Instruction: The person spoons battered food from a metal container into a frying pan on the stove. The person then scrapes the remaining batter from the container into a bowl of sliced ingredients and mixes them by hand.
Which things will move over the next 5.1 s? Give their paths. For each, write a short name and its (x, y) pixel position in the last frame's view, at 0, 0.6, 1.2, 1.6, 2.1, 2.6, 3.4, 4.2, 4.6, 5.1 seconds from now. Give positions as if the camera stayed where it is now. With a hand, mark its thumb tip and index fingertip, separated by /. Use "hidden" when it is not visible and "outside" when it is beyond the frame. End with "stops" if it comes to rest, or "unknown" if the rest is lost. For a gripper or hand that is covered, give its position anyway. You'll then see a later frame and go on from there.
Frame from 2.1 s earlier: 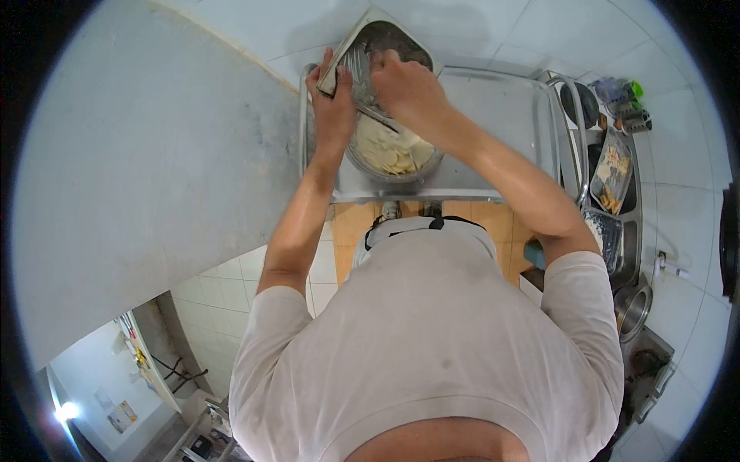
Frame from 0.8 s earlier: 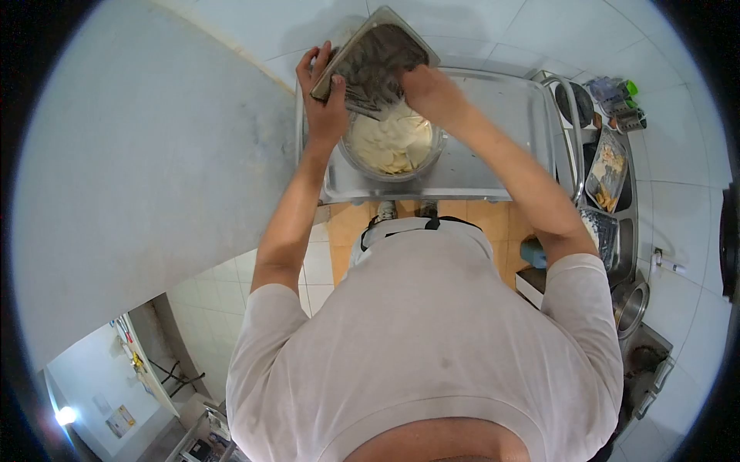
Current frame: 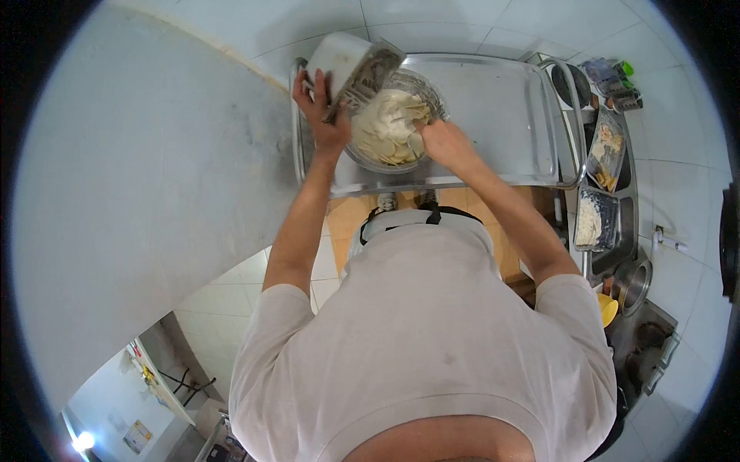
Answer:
square steel food container: (351, 74) (319, 92) (357, 79) (369, 68) (370, 71) (364, 57) (381, 66) (367, 83) (456, 163) (524, 278)
metal spoon: (415, 136) (413, 136) (389, 117) (388, 104) (423, 101) (399, 125) (398, 113) (427, 119) (547, 183) (569, 323)
left hand: (344, 96)/(323, 68) (289, 110)/(272, 99) (345, 96)/(314, 74) (355, 85)/(321, 67) (341, 78)/(320, 58) (330, 70)/(317, 56) (345, 68)/(336, 47) (331, 89)/(328, 83) (411, 174)/(428, 168) (492, 292)/(506, 272)
right hand: (427, 136)/(422, 129) (429, 133)/(429, 130) (403, 150)/(402, 127) (393, 142)/(395, 117) (436, 120)/(433, 103) (418, 144)/(413, 130) (430, 129)/(413, 116) (448, 139)/(445, 131) (566, 206)/(563, 198) (570, 338)/(571, 331)

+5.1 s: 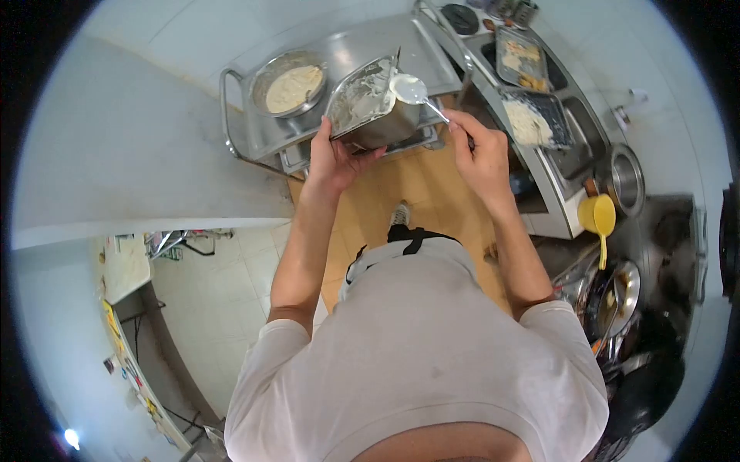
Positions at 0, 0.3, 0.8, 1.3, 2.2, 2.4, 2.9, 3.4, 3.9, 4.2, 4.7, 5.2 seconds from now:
square steel food container: (370, 104) (479, 187) (596, 316) (601, 344) (594, 321) (586, 312) (592, 306) (588, 304) (592, 304) (591, 307) (588, 313) (580, 310)
metal spoon: (423, 98) (536, 243) (615, 361) (608, 385) (589, 340) (583, 329) (588, 323) (584, 320) (587, 320) (587, 323) (585, 329) (577, 327)
long metal wok spatula: (612, 318) (612, 318) (612, 318) (612, 318) (601, 323) (616, 332) (621, 360) (609, 330) (621, 352) (630, 360) (633, 350) (638, 346)
battered food pieces: hidden (610, 301) (610, 301) (610, 301) (610, 301) (610, 301) (610, 301) (617, 289) (619, 329) (628, 329) stops
left hand: (324, 115)/(355, 112) (443, 191)/(460, 187) (586, 316)/(582, 307) (592, 350)/(589, 341) (587, 326)/(583, 316) (578, 319)/(571, 309) (584, 315)/(578, 301) (581, 316)/(574, 302) (585, 312)/(579, 300) (584, 314)/(578, 303) (582, 320)/(575, 308) (570, 319)/(566, 308)
right hand: (454, 127)/(447, 115) (544, 277)/(543, 263) (606, 380)/(608, 373) (596, 398)/(600, 392) (577, 373)/(586, 371) (596, 379)/(599, 376) (626, 398)/(623, 396) (605, 378)/(604, 372) (611, 405)/(616, 398) (618, 407)/(623, 400) (634, 397)/(638, 384) (645, 388)/(649, 375)

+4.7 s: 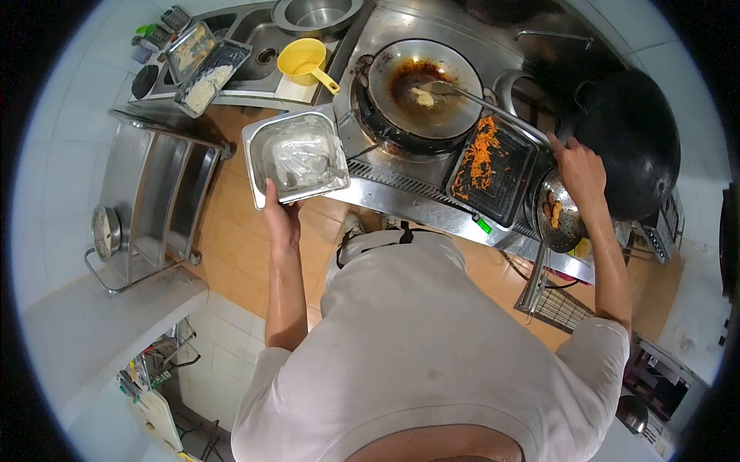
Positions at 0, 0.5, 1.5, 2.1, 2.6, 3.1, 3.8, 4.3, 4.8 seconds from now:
square steel food container: (296, 156) (286, 165) (295, 158) (307, 150) (315, 144) (303, 146) (152, 202) (84, 223) (85, 228)
metal spoon: (326, 169) (316, 177) (325, 171) (338, 167) (348, 161) (342, 159) (153, 217) (91, 228) (86, 234)
long metal wok spatula: (486, 105) (469, 94) (474, 84) (495, 109) (460, 114) (448, 112) (214, 182) hidden hidden
left hand: (266, 179)/(277, 170) (259, 191)/(269, 181) (265, 181)/(279, 172) (273, 171)/(289, 163) (276, 168)/(293, 157) (262, 177)/(273, 164) (143, 235)/(148, 224) (87, 244)/(81, 248) (85, 244)/(87, 243)
right hand: (569, 156)/(553, 134) (560, 126)/(542, 104) (555, 124)/(537, 100) (586, 161)/(569, 138) (505, 187)/(503, 163) (488, 192)/(496, 171) (176, 225)/(177, 211) (94, 217)/(95, 213) (88, 224)/(86, 224)

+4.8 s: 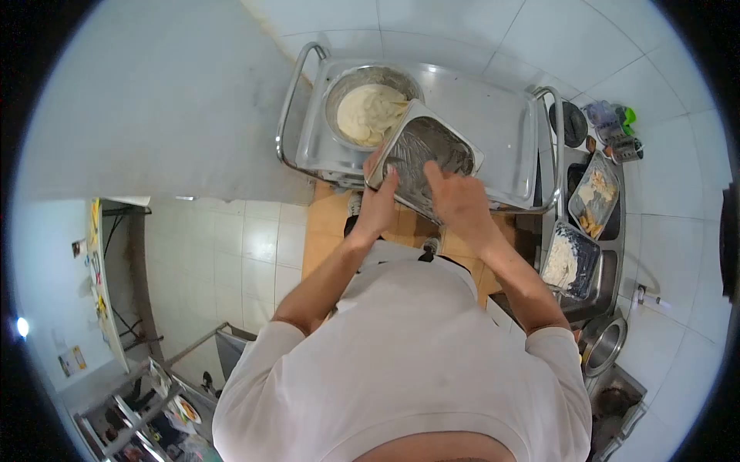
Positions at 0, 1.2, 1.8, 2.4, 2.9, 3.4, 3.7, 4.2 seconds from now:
square steel food container: (423, 159) (368, 62) (368, 56) (365, 57) (359, 46) (355, 44) (357, 41) (356, 33)
metal spoon: (414, 169) (377, 49) (393, 40) (370, 44) (364, 54) (374, 27) (377, 25) (369, 45)
left hand: (393, 167)/(385, 149) (346, 40)/(358, 46) (346, 34)/(356, 33) (346, 40)/(353, 29) (338, 33)/(342, 21) (333, 32)/(337, 23) (332, 32)/(334, 23) (335, 31)/(335, 13)
right hand: (441, 185)/(440, 177) (396, 68)/(393, 58) (404, 63)/(401, 51) (391, 62)/(387, 51) (392, 67)/(383, 55) (390, 41)/(387, 31) (389, 42)/(389, 31) (387, 58)/(386, 50)

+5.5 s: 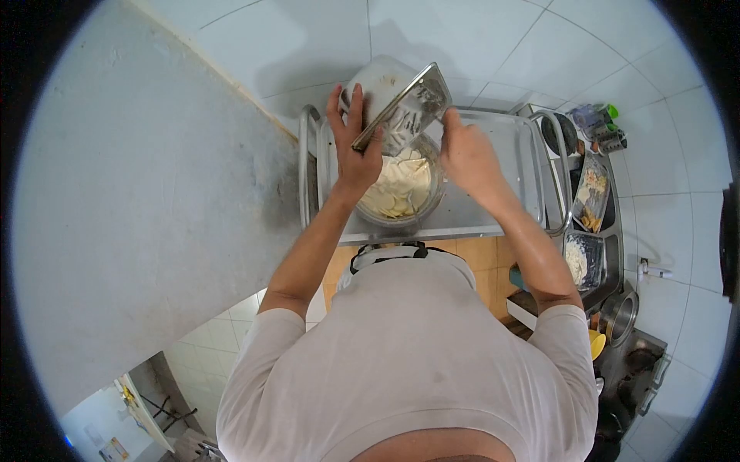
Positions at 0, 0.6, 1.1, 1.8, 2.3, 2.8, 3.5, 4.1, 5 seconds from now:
metal spoon: (432, 104) (425, 112) (404, 135) (427, 100) (426, 107) (404, 132) (408, 96) (401, 99) (392, 86)
left hand: (372, 124)/(359, 85) (365, 122)/(347, 86) (363, 120)/(341, 88) (367, 126)/(343, 90) (372, 122)/(348, 88) (376, 126)/(352, 90) (379, 114)/(352, 86) (372, 110)/(347, 87) (365, 107)/(345, 87)
right hand: (448, 140)/(450, 126) (447, 148)/(451, 137) (439, 162)/(443, 150) (450, 140)/(453, 130) (443, 139)/(442, 127) (433, 145)/(432, 131) (431, 121)/(426, 95) (431, 127)/(415, 102) (427, 125)/(408, 92)

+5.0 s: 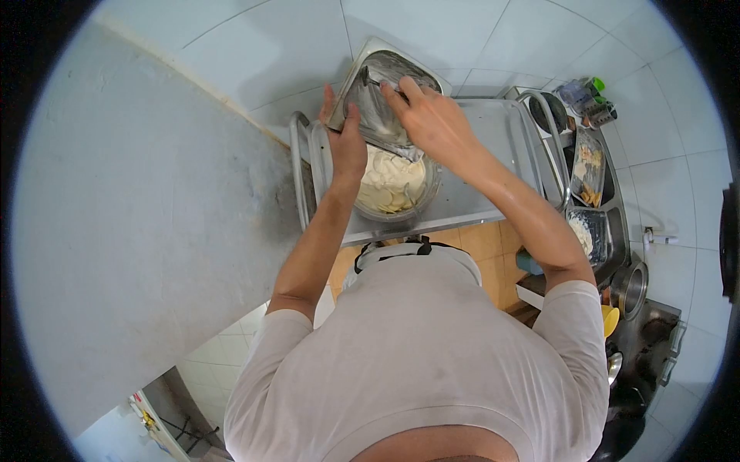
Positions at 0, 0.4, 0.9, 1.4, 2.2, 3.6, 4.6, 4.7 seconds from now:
square steel food container: (386, 97) (388, 97) (391, 98) (392, 98) (394, 104) (388, 89) (391, 82) (389, 83)
metal spoon: (373, 80) (380, 78) (383, 84) (377, 107) (385, 113) (400, 108) (403, 96) (403, 101)
right hand: (412, 113)/(390, 84) (403, 113)/(399, 101) (409, 114)/(398, 99) (404, 128)/(390, 115) (411, 126)/(397, 119) (425, 120)/(427, 98) stops

